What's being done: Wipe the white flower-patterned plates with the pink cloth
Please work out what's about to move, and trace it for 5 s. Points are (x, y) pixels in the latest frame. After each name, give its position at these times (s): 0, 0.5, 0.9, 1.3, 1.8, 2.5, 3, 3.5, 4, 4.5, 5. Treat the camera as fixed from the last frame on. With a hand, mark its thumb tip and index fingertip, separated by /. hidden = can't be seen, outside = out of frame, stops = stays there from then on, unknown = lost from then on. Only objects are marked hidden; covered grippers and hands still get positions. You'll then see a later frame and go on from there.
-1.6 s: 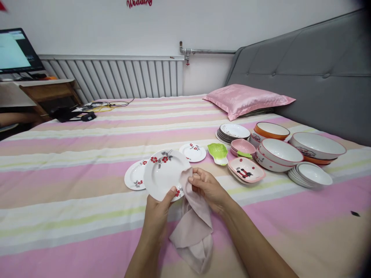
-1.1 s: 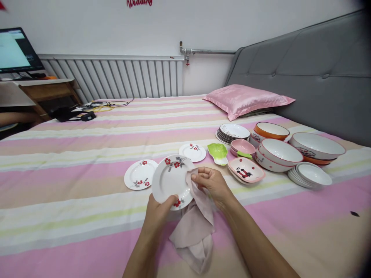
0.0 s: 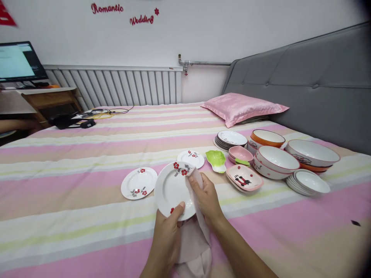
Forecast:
white plate with red flowers: (179, 191) (184, 201) (187, 215) (189, 212) (179, 199) (186, 212) (168, 192) (173, 196) (182, 211) (175, 196) (176, 199)
pink cloth: (195, 236) (196, 243) (196, 254) (196, 253) (191, 243) (193, 252) (190, 239) (190, 241) (192, 251) (191, 241) (192, 241)
left hand: (184, 200)/(171, 185) (184, 212)/(183, 196) (181, 226)/(185, 206) (185, 225)/(189, 209) (179, 211)/(180, 198) (182, 224)/(185, 212) (173, 201)/(164, 187) (175, 206)/(171, 196) (179, 221)/(182, 206) (177, 207)/(173, 199) (177, 207)/(173, 199)
right hand: (191, 176)/(190, 178) (193, 180)/(193, 182) (187, 189)/(191, 193) (190, 185)/(190, 190) (194, 176)/(184, 175) (193, 179)/(193, 189) (187, 184)/(181, 182) (189, 182)/(184, 178) (188, 187)/(187, 188) (190, 182)/(186, 181) (191, 182)/(185, 180)

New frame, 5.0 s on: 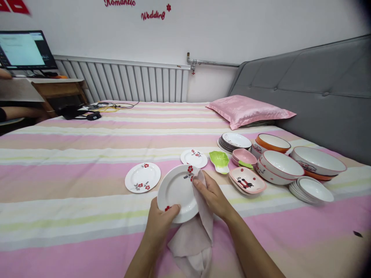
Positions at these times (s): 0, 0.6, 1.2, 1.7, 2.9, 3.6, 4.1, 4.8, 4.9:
white plate with red flowers: (181, 194) (184, 197) (185, 198) (187, 200) (186, 200) (188, 206) (190, 210) (190, 205) (189, 203)
pink cloth: (195, 236) (195, 237) (194, 238) (194, 239) (196, 241) (196, 245) (196, 248) (197, 244) (197, 243)
left hand: (181, 202)/(177, 194) (183, 206)/(181, 199) (182, 209)/(180, 204) (184, 211)/(183, 208) (185, 209)/(182, 194) (185, 216)/(187, 204) (185, 221)/(188, 214) (188, 215)/(190, 207) (188, 214)/(189, 205)
right hand: (196, 179)/(190, 177) (197, 180)/(193, 178) (199, 177)/(195, 180) (200, 177)/(198, 182) (194, 185)/(195, 180) (194, 184)/(193, 186) (195, 193)/(191, 186) (196, 189)/(191, 187) (197, 188)/(190, 185)

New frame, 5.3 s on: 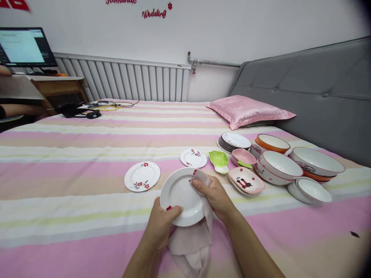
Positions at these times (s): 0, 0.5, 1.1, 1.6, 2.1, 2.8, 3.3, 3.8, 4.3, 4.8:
white plate with red flowers: (184, 197) (180, 192) (190, 193) (190, 227) (191, 214) (183, 194) (182, 187) (183, 183) (191, 209) (190, 231)
pink cloth: (194, 238) (193, 235) (194, 237) (197, 267) (193, 257) (190, 238) (192, 237) (194, 239) (192, 252) (211, 222)
left hand: (185, 206)/(184, 195) (184, 201)/(177, 185) (186, 198)/(185, 187) (187, 217)/(187, 230) (185, 201)/(190, 210) (179, 190)/(181, 193) (180, 190)/(183, 201) (189, 196)/(192, 210) (177, 200)/(176, 210) (183, 213)/(182, 230)
right hand: (194, 180)/(188, 179) (192, 178)/(187, 176) (198, 177)/(193, 175) (191, 204)/(187, 209) (194, 193)/(187, 192) (193, 175)/(188, 173) (194, 172)/(189, 171) (196, 171)/(190, 171) (196, 188)/(192, 187) (190, 207)/(183, 206)

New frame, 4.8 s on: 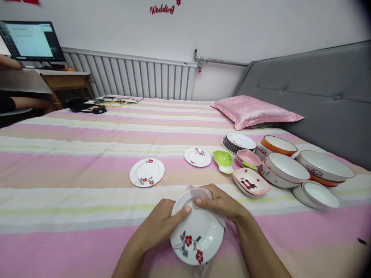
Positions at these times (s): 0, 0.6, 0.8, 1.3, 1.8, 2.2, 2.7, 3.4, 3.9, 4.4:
white plate with red flowers: (197, 227) (192, 205) (190, 198) (182, 188) (159, 177) (163, 175) (177, 174) (195, 153) stops
pink cloth: (219, 219) (198, 245) (198, 240) (196, 233) (194, 230) (196, 238) (206, 239) (215, 238) (216, 235) (217, 235)
left hand: (191, 208)/(189, 225) (185, 191)/(186, 205) (183, 188)/(186, 200) (172, 181)/(176, 184) (150, 179)/(155, 185) (163, 178)/(167, 190) (185, 176)/(185, 184) (198, 152)/(198, 154) stops
right hand: (198, 203)/(190, 202) (199, 186)/(192, 183) (199, 181)/(192, 179) (195, 180)/(186, 177) (189, 196)/(182, 203) (187, 220)/(190, 218) (204, 228)/(195, 218) (213, 228)/(199, 216) stops

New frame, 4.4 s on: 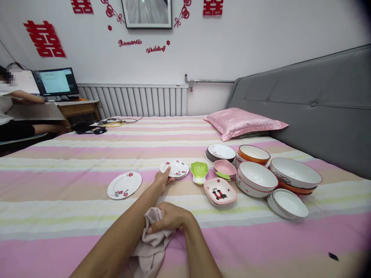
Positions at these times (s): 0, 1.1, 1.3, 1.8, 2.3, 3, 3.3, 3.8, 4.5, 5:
white plate with red flowers: (125, 185) (125, 185) (125, 185) (125, 185) (129, 187) (149, 183) (164, 193) (167, 200) (174, 214) (167, 189)
pink cloth: (152, 243) (150, 243) (149, 244) (144, 248) (136, 247) (173, 202) (157, 206) (134, 211) (138, 239) (148, 222)
left hand: (169, 167)/(169, 169) (168, 172)/(167, 174) (170, 173)/(169, 175) (124, 184)/(117, 191) (117, 193)/(113, 195) (123, 192)/(123, 188) (137, 204)/(139, 191) (142, 210)/(146, 193) (144, 223)/(148, 210) (135, 204)/(139, 195)
right hand: (148, 236)/(145, 226) (147, 236)/(143, 225) (147, 236)/(143, 226) (143, 237)/(148, 229) (135, 232)/(138, 228) (197, 174)/(189, 166) (174, 176)/(170, 169) (133, 200)/(129, 190) (150, 190)/(151, 179) (154, 186)/(156, 180)

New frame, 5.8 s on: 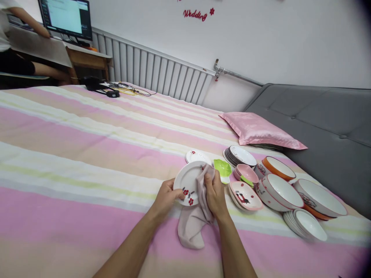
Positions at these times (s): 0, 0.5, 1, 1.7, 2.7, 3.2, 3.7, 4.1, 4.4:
white plate with red flowers: (192, 184) (191, 196) (190, 199) (184, 186) (170, 180) (176, 186) (177, 187) (174, 182) (176, 185)
pink cloth: (198, 213) (196, 220) (200, 212) (198, 207) (206, 197) (198, 222) (202, 203) (203, 203) (202, 208)
left hand: (184, 196)/(187, 191) (181, 200)/(180, 198) (181, 198)/(176, 197) (181, 182)/(181, 183) (170, 172)/(168, 170) (176, 174)/(174, 177) (174, 173)/(173, 178) (168, 169)/(169, 173) (171, 170)/(174, 174)
right hand: (208, 174)/(205, 171) (201, 177)/(200, 173) (200, 178)/(198, 178) (204, 175)/(204, 171) (217, 175)/(220, 172) (179, 194)/(180, 182) (209, 173)/(207, 173) (215, 173)/(213, 174) (206, 175)/(200, 175)

